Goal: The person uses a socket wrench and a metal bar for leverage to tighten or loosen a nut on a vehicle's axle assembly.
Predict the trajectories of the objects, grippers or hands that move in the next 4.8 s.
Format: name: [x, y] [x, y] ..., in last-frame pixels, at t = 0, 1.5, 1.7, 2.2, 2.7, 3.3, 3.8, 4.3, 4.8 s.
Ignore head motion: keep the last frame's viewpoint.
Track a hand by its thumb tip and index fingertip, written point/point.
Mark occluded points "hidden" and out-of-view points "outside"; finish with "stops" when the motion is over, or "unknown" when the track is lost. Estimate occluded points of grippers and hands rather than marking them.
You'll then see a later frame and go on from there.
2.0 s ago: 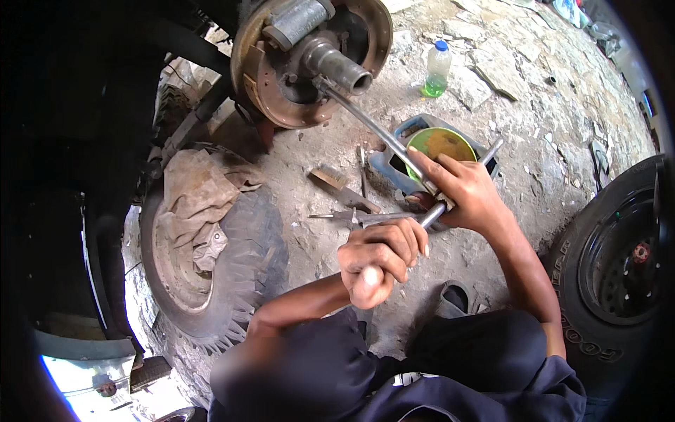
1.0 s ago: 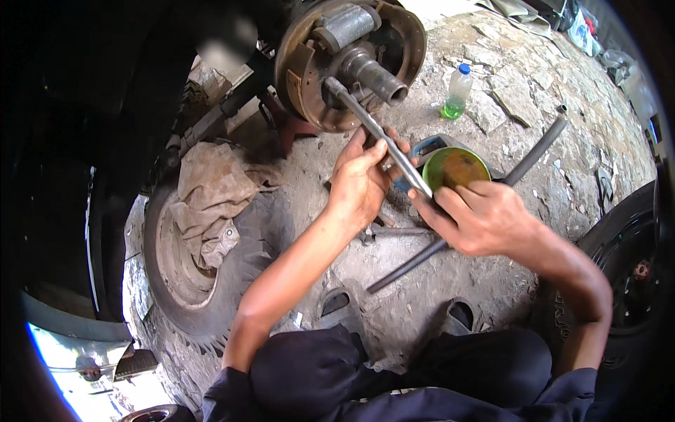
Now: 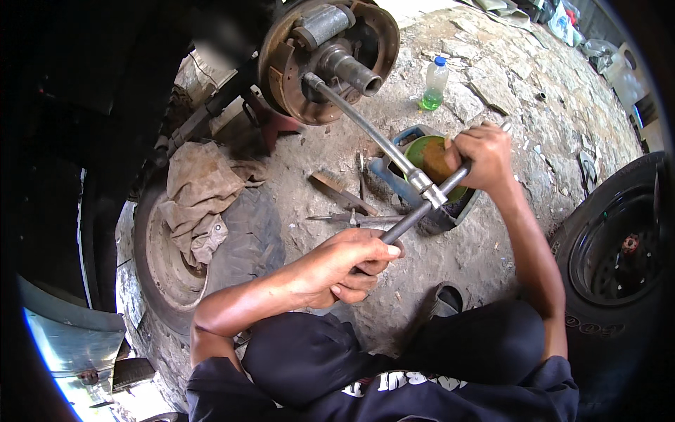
T-handle socket wrench: [406, 168] [394, 178] [390, 186] [393, 176] [389, 166] [412, 132] [430, 111] [431, 111] [442, 116]
left hand: [394, 250]/[399, 258] [299, 229]/[318, 274] [282, 237]/[307, 279] [282, 218]/[317, 267] [288, 202]/[311, 252] [363, 81]/[378, 85] [398, 81]/[407, 81] [405, 89]/[423, 94] [453, 172]/[450, 196]
right hand: [451, 147]/[467, 159] [451, 194]/[452, 183] [440, 196]/[447, 187] [431, 191]/[438, 187] [402, 211]/[403, 162] [437, 186]/[431, 127] [460, 160]/[448, 112] [457, 154]/[442, 126] [457, 169]/[440, 127]

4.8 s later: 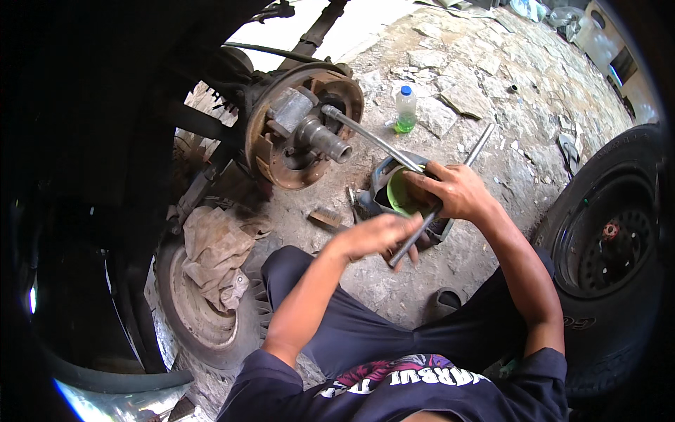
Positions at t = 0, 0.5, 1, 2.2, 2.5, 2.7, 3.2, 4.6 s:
T-handle socket wrench: [409, 165] [418, 173] [413, 178] [418, 169] [405, 162] [408, 161] [426, 195] [400, 196]
left hand: [421, 218]/[424, 233] [416, 232]/[422, 248] [372, 214]/[430, 237] [445, 177]/[446, 201] [448, 164]/[449, 192] [447, 167]/[445, 197] [369, 227]/[396, 220] [364, 166]/[380, 158]
right hand: [430, 204]/[408, 174] [460, 136]/[475, 155] [451, 150]/[461, 169] [454, 160]/[450, 177] [450, 165]/[445, 182] [445, 166]/[446, 176] [429, 206]/[436, 195] [425, 216]/[413, 197]

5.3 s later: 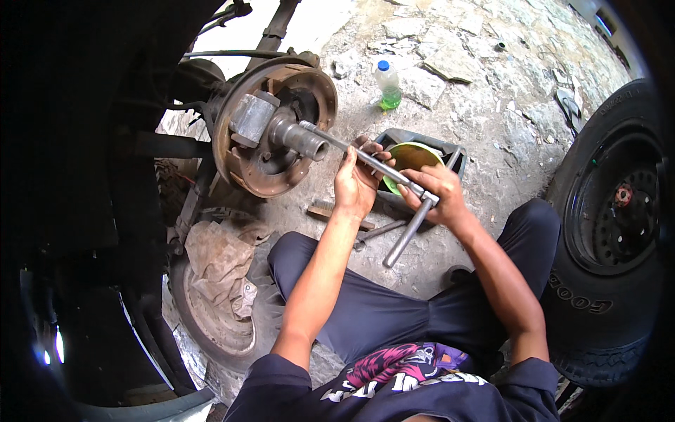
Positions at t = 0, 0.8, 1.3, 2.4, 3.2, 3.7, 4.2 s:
left hand: [348, 148]/[366, 138] [358, 149]/[373, 153] [354, 140]/[366, 150] [343, 134]/[359, 143] [334, 137]/[351, 145] [342, 145]/[368, 149] [345, 140]/[369, 151]
right hand: [405, 189]/[407, 173] [427, 214]/[433, 173] [440, 202]/[449, 177] [428, 194]/[432, 195] [442, 200]/[454, 170] [421, 169]/[406, 188] [415, 204]/[428, 175]

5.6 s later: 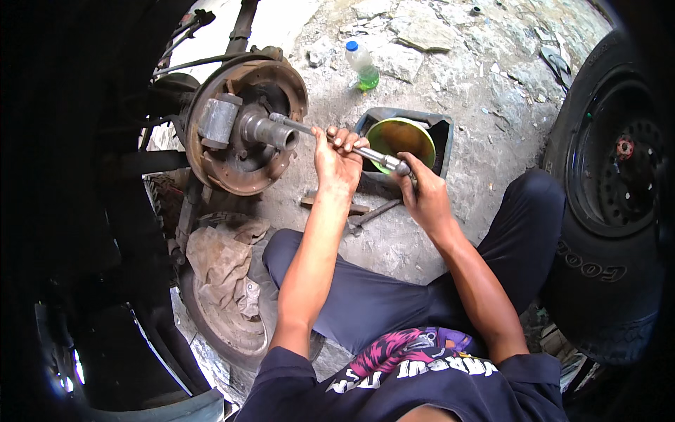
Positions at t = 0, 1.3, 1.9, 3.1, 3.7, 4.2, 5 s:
T-handle socket wrench: [377, 157] [373, 158] [370, 155] [375, 161] [362, 154] [383, 146] [380, 149]
left hand: [309, 128]/[332, 135] [310, 127]/[336, 129] [401, 163]/[415, 165] [357, 147]/[373, 138] [405, 174]/[418, 172] [404, 196]/[410, 212] [413, 147]/[421, 133]
right hand: [400, 175]/[403, 153] [405, 180]/[408, 160] [404, 182]/[407, 159] [403, 184]/[402, 160] [397, 188]/[398, 157] [426, 75]/[434, 62] [378, 216]/[362, 233]

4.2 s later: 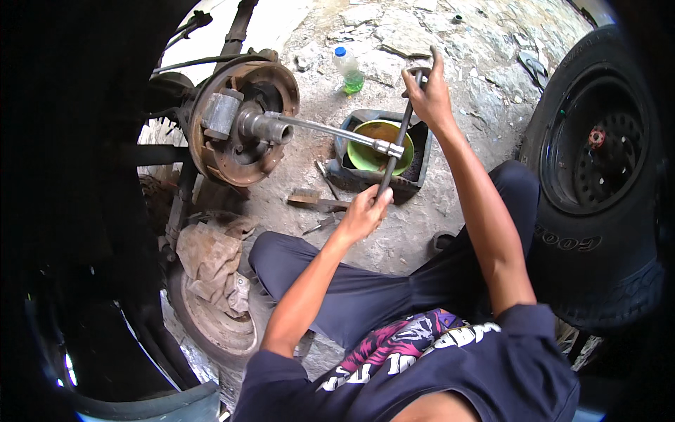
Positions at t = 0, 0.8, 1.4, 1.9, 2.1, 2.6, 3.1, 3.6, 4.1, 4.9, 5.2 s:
T-handle socket wrench: [367, 141] [365, 144] [360, 144] [360, 134] [358, 133] [365, 142] [363, 132] [370, 146] [373, 137] [350, 155] [345, 148]
left hand: [387, 187]/[392, 203] [395, 142]/[402, 130] [402, 160]/[403, 147] [414, 146]/[398, 131] [395, 142]/[384, 135] [365, 134]/[359, 135] [362, 128]/[361, 128] [362, 136]/[359, 141] [359, 137]/[359, 133] [357, 134]/[349, 143] [351, 126]/[342, 135]
right hand: [407, 78]/[415, 66] [364, 204]/[348, 222] [421, 144]/[429, 104] [385, 168]/[390, 183] [372, 196]/[365, 216] [363, 213]/[384, 186] [400, 65]/[415, 45] [419, 117]/[407, 118] [422, 141]/[385, 151] [374, 178]/[361, 157] [371, 168]/[356, 147]

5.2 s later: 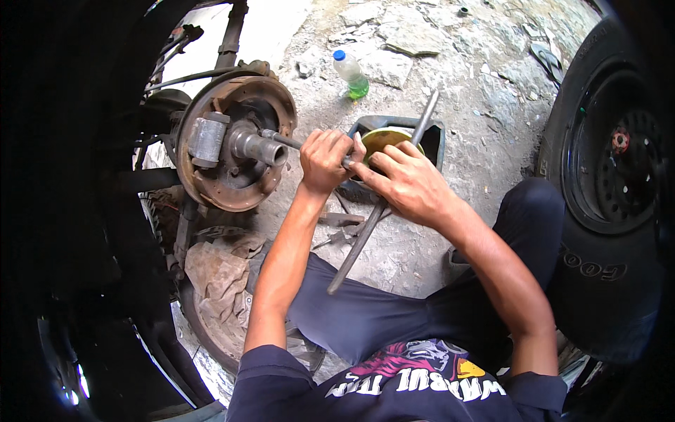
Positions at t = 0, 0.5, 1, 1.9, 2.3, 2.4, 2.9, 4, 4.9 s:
T-handle socket wrench: [350, 166] [358, 153] [353, 147] [354, 156] [356, 160] [356, 157] [357, 158] [358, 151] [346, 131]
left hand: [356, 139]/[347, 150] [361, 132]/[353, 141] [356, 134]/[349, 137] [390, 213]/[392, 232] [371, 210]/[396, 220] [357, 208]/[397, 214] [288, 263]/[326, 278] [275, 272]/[337, 277] [246, 239]/[264, 247]
right hand: [379, 187]/[361, 165] [392, 173]/[371, 151] [387, 170]/[365, 148] [382, 176]/[358, 153] [380, 182]/[360, 154] [378, 179]/[361, 149] [381, 180]/[363, 152] [379, 166]/[371, 150] [377, 144]/[372, 134]

